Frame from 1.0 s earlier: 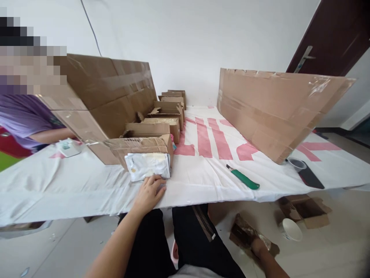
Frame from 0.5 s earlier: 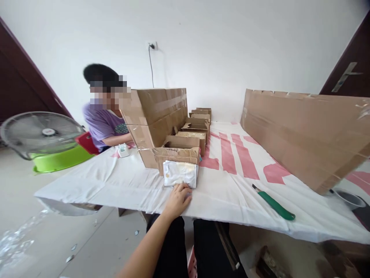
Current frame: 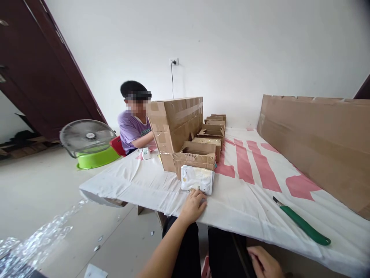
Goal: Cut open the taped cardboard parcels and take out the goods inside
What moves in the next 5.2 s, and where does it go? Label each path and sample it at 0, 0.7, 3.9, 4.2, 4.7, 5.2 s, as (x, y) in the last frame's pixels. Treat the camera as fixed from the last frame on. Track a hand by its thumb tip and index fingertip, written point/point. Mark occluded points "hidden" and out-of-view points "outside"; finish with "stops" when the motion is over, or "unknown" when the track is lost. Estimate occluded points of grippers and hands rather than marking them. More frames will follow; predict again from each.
right hand: (254, 259)/(248, 253) (228, 207)/(226, 208) unknown

